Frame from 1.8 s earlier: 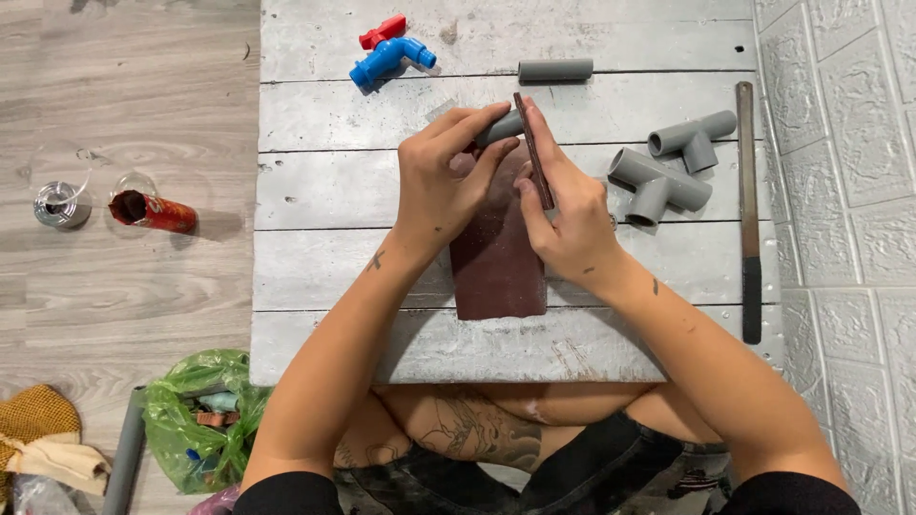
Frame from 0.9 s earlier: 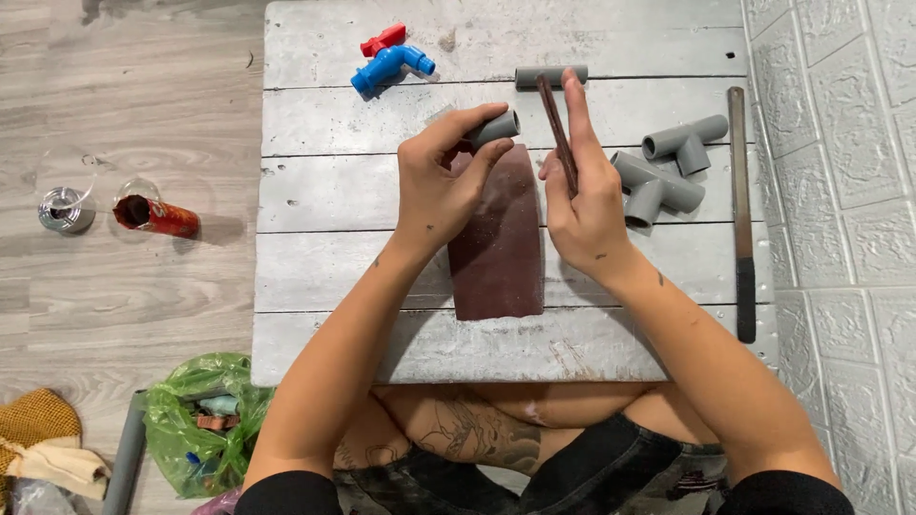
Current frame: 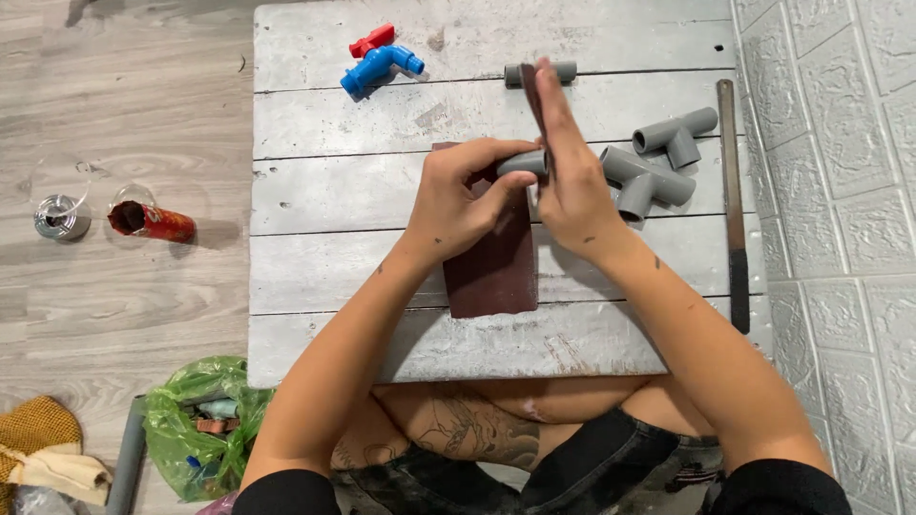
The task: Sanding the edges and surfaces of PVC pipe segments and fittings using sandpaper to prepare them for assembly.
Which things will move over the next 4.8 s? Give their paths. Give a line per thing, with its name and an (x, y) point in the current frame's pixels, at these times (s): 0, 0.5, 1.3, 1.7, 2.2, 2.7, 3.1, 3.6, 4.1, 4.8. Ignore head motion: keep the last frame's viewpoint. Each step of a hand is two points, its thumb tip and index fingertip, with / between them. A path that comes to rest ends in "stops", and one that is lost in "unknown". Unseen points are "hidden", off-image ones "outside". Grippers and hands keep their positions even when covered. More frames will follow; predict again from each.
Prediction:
short gray PVC pipe segment: (521, 164) (503, 137) (505, 144) (508, 146) (519, 160) (445, 112) (451, 113) (460, 119) (461, 110) (480, 122)
small folded brown sandpaper: (537, 112) (538, 138) (530, 143) (530, 143) (528, 119) (543, 121) (504, 108) (487, 105) (510, 103) (509, 113)
left hand: (531, 178)/(533, 145) (515, 158)/(514, 117) (513, 147)/(507, 114) (516, 171)/(520, 130) (518, 175)/(522, 135) (451, 120)/(451, 79) (452, 120)/(453, 87) (477, 136)/(467, 95) (476, 127)/(468, 87) (485, 135)/(484, 99)
right hand: (539, 161)/(542, 76) (535, 176)/(541, 93) (527, 189)/(524, 108) (536, 188)/(534, 100) (531, 179)/(530, 90) (550, 151)/(554, 71) (508, 156)/(511, 56) (503, 152)/(484, 79) (527, 156)/(508, 69) (513, 157)/(496, 70)

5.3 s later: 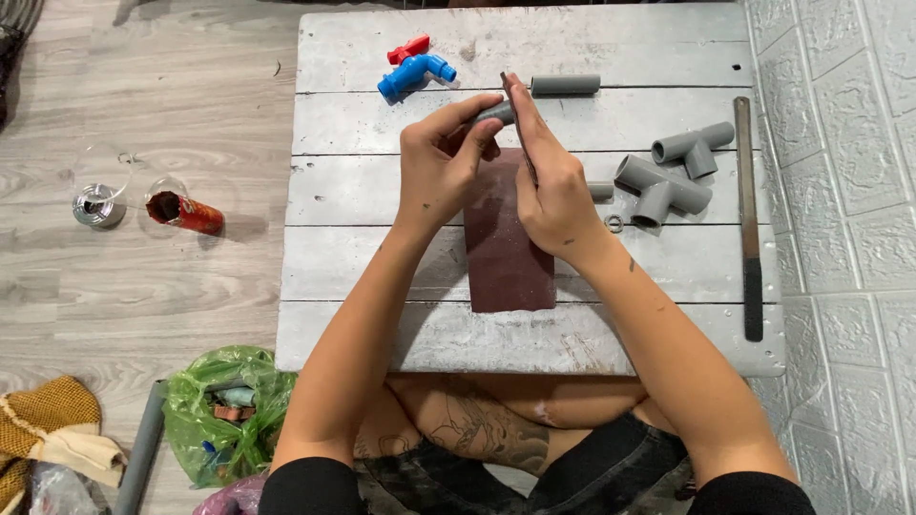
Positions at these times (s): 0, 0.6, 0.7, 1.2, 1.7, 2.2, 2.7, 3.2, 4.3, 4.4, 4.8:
short gray PVC pipe segment: (492, 116) (514, 150) (513, 146) (515, 161) (540, 185) (519, 209) (519, 217) (514, 218) (504, 223) (496, 212) (506, 200)
small folded brown sandpaper: (518, 126) (622, 73) (627, 116) (620, 131) stops
left hand: (500, 131)/(502, 101) (524, 165)/(531, 136) (523, 160)/(526, 131) (531, 180)/(508, 124) (488, 289)/(496, 163) (502, 293)/(485, 158) stops
right hand: (526, 167)/(514, 84) (621, 134)/(591, 61) (609, 141)/(593, 101) (529, 171)/(519, 145) (540, 205)/(528, 177) (535, 222)/(503, 203) (528, 229)/(499, 207) (526, 230)/(502, 208) (520, 225)/(502, 207) (511, 214)/(493, 201) (517, 211)/(504, 189)

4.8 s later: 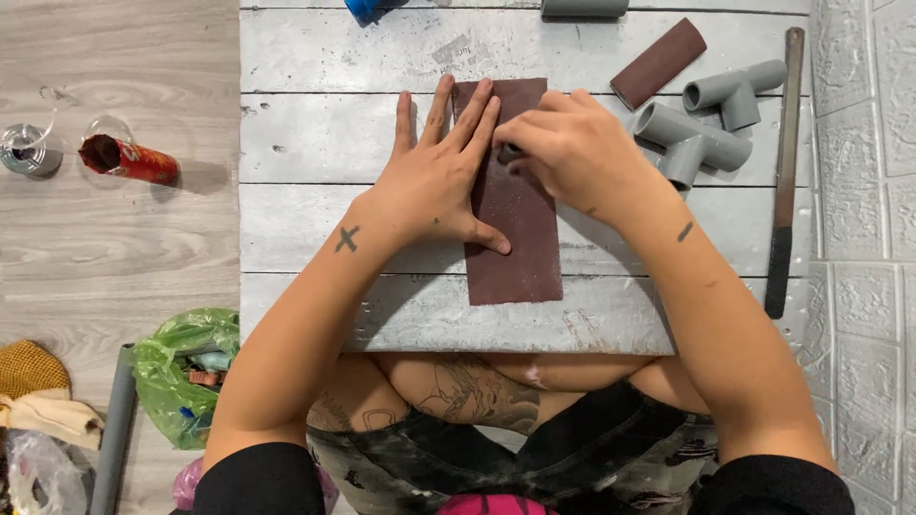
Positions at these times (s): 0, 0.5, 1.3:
short gray PVC pipe segment: (510, 153) (535, 149) (520, 173)
right hand: (521, 167)/(507, 140) (534, 165)/(523, 141) (529, 177)/(517, 157)

